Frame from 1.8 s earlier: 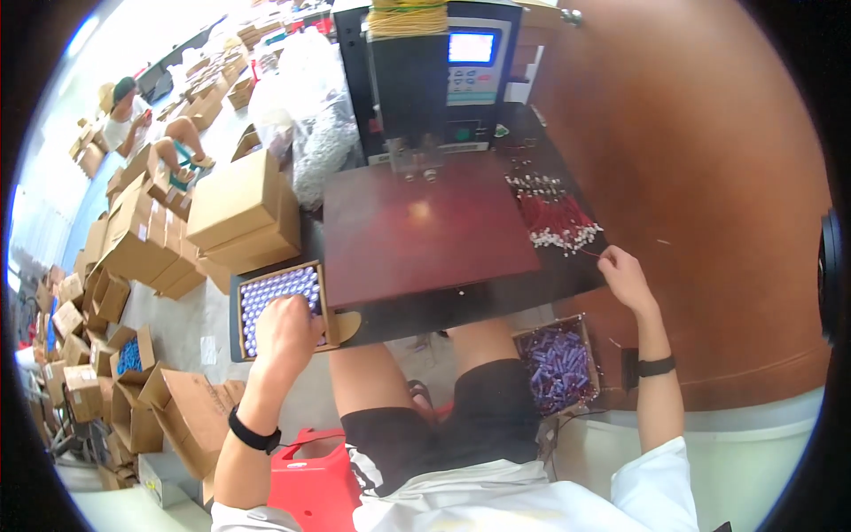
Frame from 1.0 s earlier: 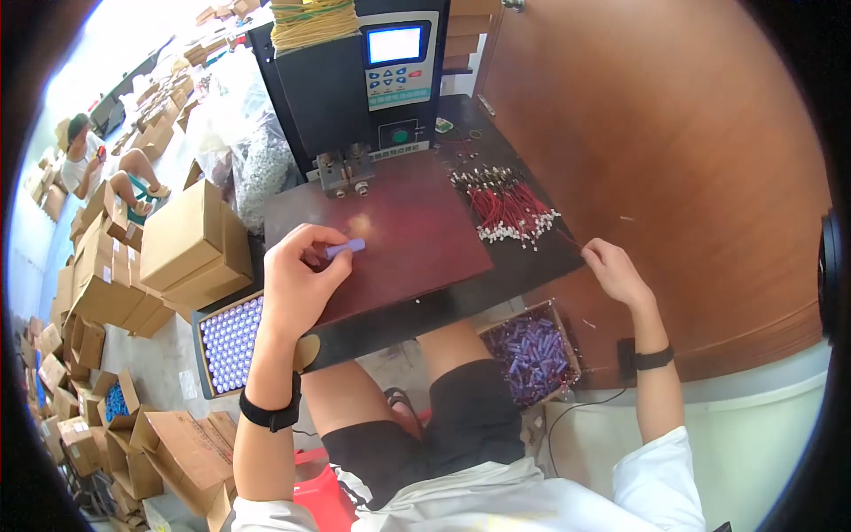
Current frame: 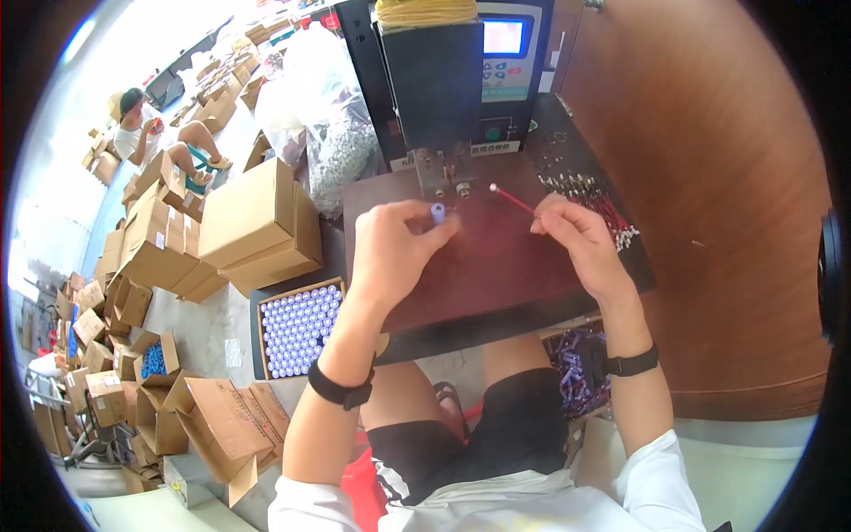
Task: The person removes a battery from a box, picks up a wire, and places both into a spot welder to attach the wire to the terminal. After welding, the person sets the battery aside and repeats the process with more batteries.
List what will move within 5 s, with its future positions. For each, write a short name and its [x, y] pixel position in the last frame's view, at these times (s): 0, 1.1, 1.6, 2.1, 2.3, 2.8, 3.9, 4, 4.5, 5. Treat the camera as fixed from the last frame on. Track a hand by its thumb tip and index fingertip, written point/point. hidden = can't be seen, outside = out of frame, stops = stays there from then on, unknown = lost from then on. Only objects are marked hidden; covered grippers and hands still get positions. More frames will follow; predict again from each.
purple cylindrical battery: [437, 214] [447, 205] [448, 204] [450, 207] [440, 212] [446, 207] [630, 307] [637, 334] hidden hidden
red wire with white connector: [516, 201] [514, 209] [514, 205] [525, 194] [503, 215] [481, 208] [648, 299] [651, 332] hidden hidden
left hand: [450, 226]/[432, 219] [454, 216]/[437, 207] [455, 215]/[439, 207] [454, 219]/[429, 215] [445, 219]/[436, 208] [452, 219]/[439, 211] [471, 243]/[461, 228] [471, 243]/[461, 228] [444, 235]/[441, 231] [333, 324]/[328, 307]
right hand: [545, 218]/[539, 237] [542, 224]/[537, 240] [542, 222]/[537, 238] [550, 213]/[540, 229] [537, 221]/[531, 236] [505, 218]/[500, 232] [665, 298]/[660, 313] [660, 326]/[660, 336] [606, 260]/[619, 258] [641, 269]/[636, 267]

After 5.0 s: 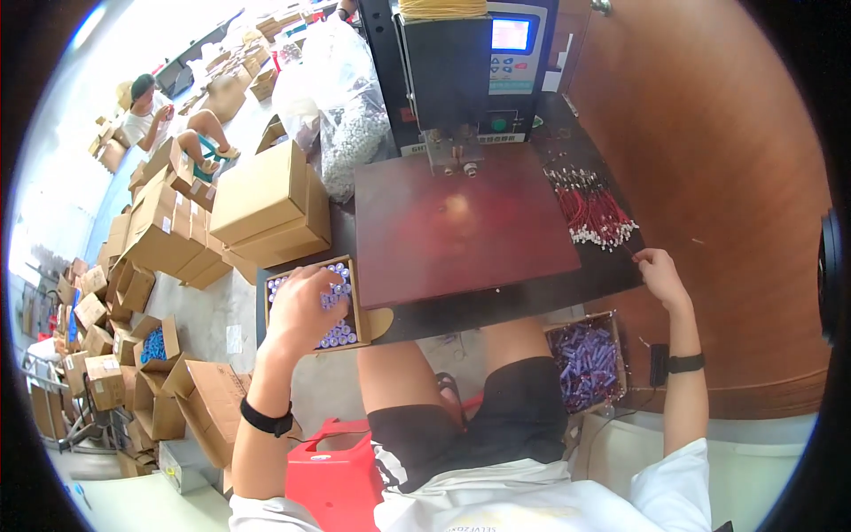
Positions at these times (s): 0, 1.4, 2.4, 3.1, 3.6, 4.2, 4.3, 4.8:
purple cylindrical battery: hidden [449, 199] [455, 191] [452, 188] [445, 191] [451, 189] [452, 190] [481, 213]
red wire with white connector: [629, 250] [523, 182] [511, 172] [509, 168] [480, 195] [476, 186] [477, 187] [508, 210]
left hand: [339, 301]/[335, 284] [449, 212]/[442, 196] [452, 204]/[439, 190] [450, 200]/[439, 190] [451, 199]/[439, 193] [460, 203]/[445, 200] [461, 202]/[446, 200] [478, 222]/[472, 202]
right hand: [641, 262]/[637, 260] [543, 175]/[539, 182] [525, 166]/[527, 174] [527, 167]/[526, 174] [501, 202]/[500, 207] [493, 195]/[493, 199] [493, 194]/[492, 197] [528, 216]/[525, 219]

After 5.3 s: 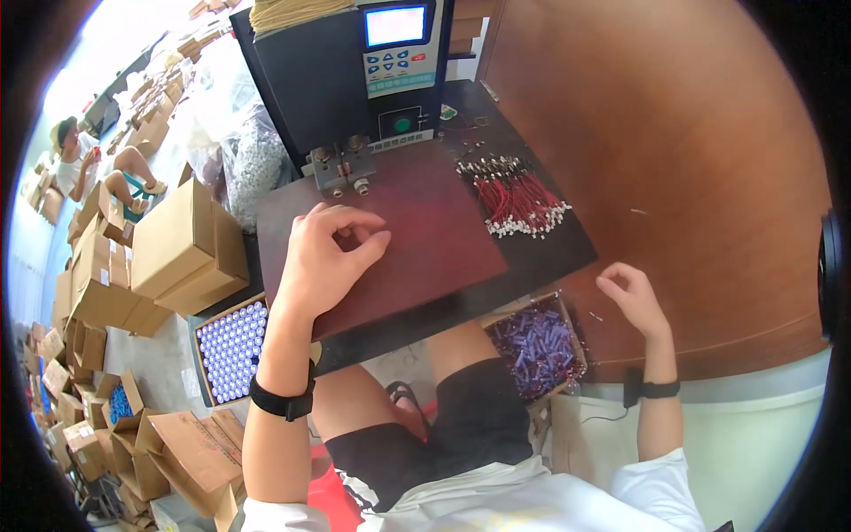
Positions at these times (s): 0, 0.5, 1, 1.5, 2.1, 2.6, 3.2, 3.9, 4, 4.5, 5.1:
purple cylindrical battery: hidden hidden hidden [243, 326] [341, 213] [359, 205] [359, 205] [332, 214] [341, 214] [356, 205] [359, 209]
red wire with white connector: hidden hidden [577, 185] [497, 197] [418, 179] [418, 170] [421, 171] [391, 199] stops
left hand: [381, 238]/[373, 222] [376, 233]/[370, 222] [258, 327]/[253, 312] [247, 331]/[240, 322] [346, 225]/[335, 215] [361, 218]/[353, 210] [363, 221]/[351, 209] [350, 217]/[338, 212] [350, 214]/[343, 212] [369, 218]/[349, 219] [369, 221]/[351, 216]
right hand: [598, 281]/[603, 284] [535, 225]/[543, 214] [588, 191]/[587, 194] [527, 195]/[521, 198] [445, 165]/[441, 175] [443, 156]/[441, 166] [444, 156]/[444, 166] [417, 196]/[418, 204] stops

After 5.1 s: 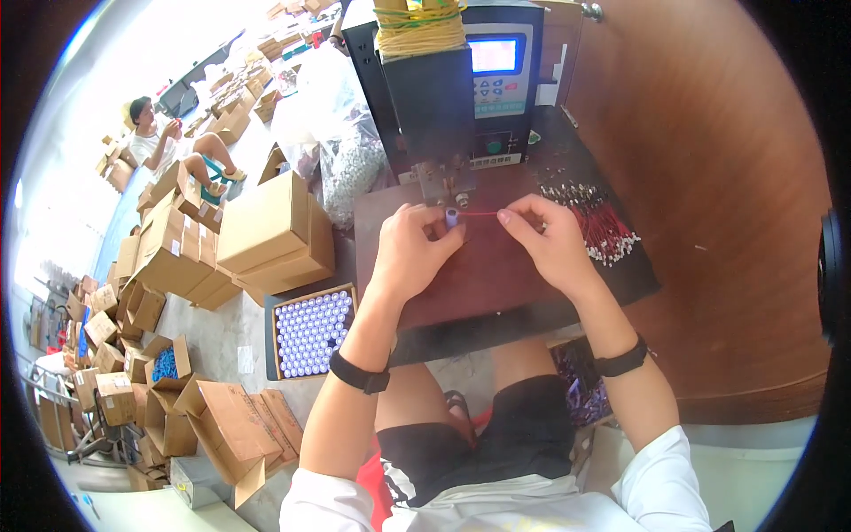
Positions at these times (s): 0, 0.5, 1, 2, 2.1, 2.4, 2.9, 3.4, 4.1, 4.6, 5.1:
purple cylindrical battery: [452, 218] [636, 309] hidden hidden hidden hidden hidden hidden hidden hidden hidden
red wire with white connector: [480, 214] [649, 294] hidden hidden hidden hidden hidden hidden hidden hidden hidden
purple cylindrical battery: hidden hidden hidden [341, 297] [340, 295] [350, 241] [440, 222] [452, 212] stops
red wire with white connector: hidden hidden hidden [630, 218] [629, 217] [584, 202] [507, 196] [504, 198] [505, 195] [474, 206] [473, 201]
left hand: [461, 230]/[444, 224] [454, 242]/[460, 225] [438, 238]/[442, 228] [345, 303]/[338, 296] [341, 300]/[335, 293] [356, 249]/[350, 234] [444, 234]/[434, 221] [451, 226]/[439, 213] [450, 225]/[437, 210] [453, 221]/[438, 216] [460, 223]/[442, 221]
right hand: [503, 216]/[504, 220] [658, 293]/[661, 298] [599, 261]/[609, 257] [644, 222]/[642, 223] [644, 220]/[642, 222] [610, 199]/[604, 202] [527, 196]/[523, 196] [523, 198]/[519, 198] [523, 197]/[518, 200] [494, 202]/[494, 205] [491, 198]/[491, 199]

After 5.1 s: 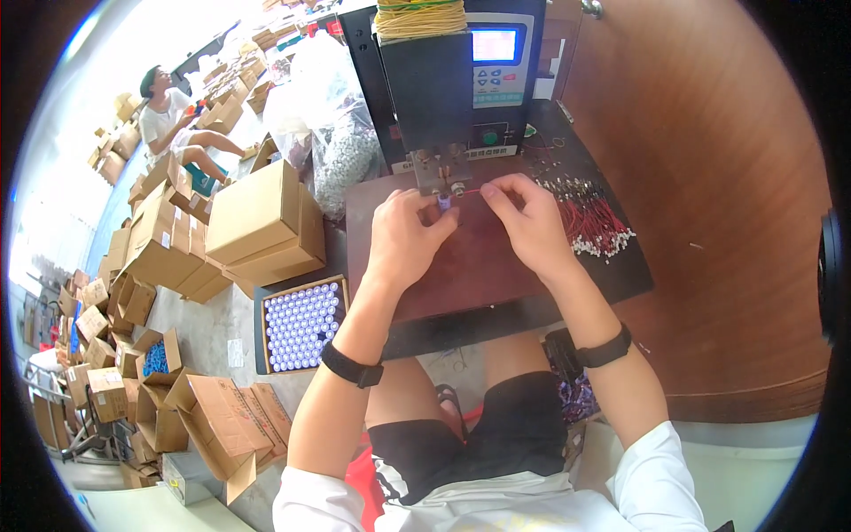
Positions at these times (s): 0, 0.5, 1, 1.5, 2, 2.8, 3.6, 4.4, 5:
purple cylindrical battery: [444, 203] [449, 207] [615, 326] hidden hidden hidden hidden hidden hidden
red wire with white connector: [469, 193] [474, 197] [629, 305] hidden hidden hidden hidden hidden hidden
purple cylindrical battery: hidden hidden hidden hidden hidden hidden [408, 223] [445, 203] [443, 204]
red wire with white connector: hidden hidden hidden hidden [613, 259] [583, 206] [493, 190] [499, 186] [499, 184]
left hand: [456, 215]/[437, 212] [456, 220]/[443, 208] [470, 238]/[458, 223] [466, 236]/[454, 225] [391, 236]/[393, 225] [337, 303]/[339, 292] [416, 237]/[404, 227] [456, 215]/[441, 211] [451, 213]/[431, 205]
right hand: [487, 189]/[487, 191] [493, 193]/[493, 196] [642, 305]/[641, 309] [604, 259]/[617, 258] [622, 273]/[620, 273] [612, 208]/[604, 211] [515, 188]/[506, 194] [520, 186]/[514, 190] [522, 185]/[514, 188]

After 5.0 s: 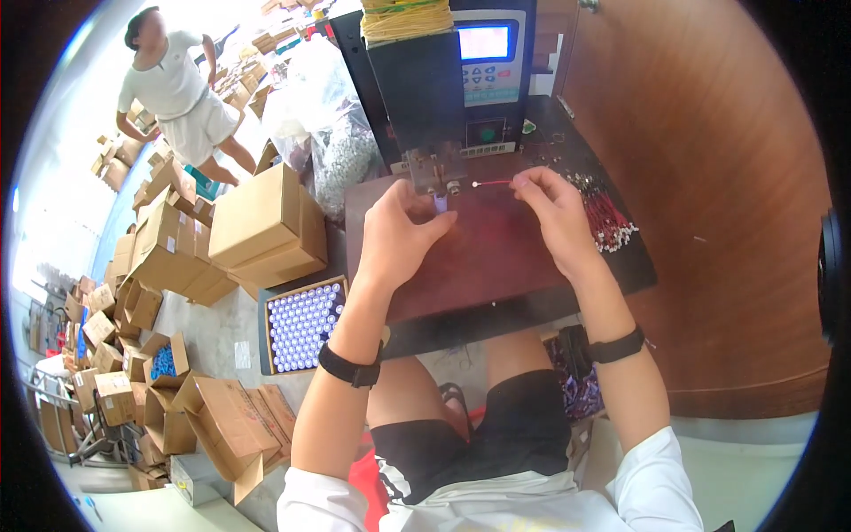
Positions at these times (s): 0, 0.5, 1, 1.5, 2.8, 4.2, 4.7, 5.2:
red wire with white connector: [496, 182] [465, 198] [466, 189] [463, 190] hidden hidden hidden hidden
purple cylindrical battery: hidden hidden hidden hidden hidden [384, 238] [430, 208] [444, 205]
red wire with white connector: hidden hidden hidden hidden hidden [539, 203] [505, 200] [508, 193]
left hand: [449, 212]/[429, 205] [437, 212]/[427, 205] [450, 217]/[435, 209] [449, 217]/[433, 209] [435, 231]/[443, 221] [385, 245]/[382, 233] [433, 218]/[421, 210] [449, 219]/[433, 209]
right hand: [519, 182]/[512, 186] [489, 193]/[487, 195] [484, 189]/[483, 192] [483, 188]/[482, 187] [586, 239]/[595, 239] [564, 204]/[560, 205] [522, 198]/[521, 199] [526, 194]/[524, 191]

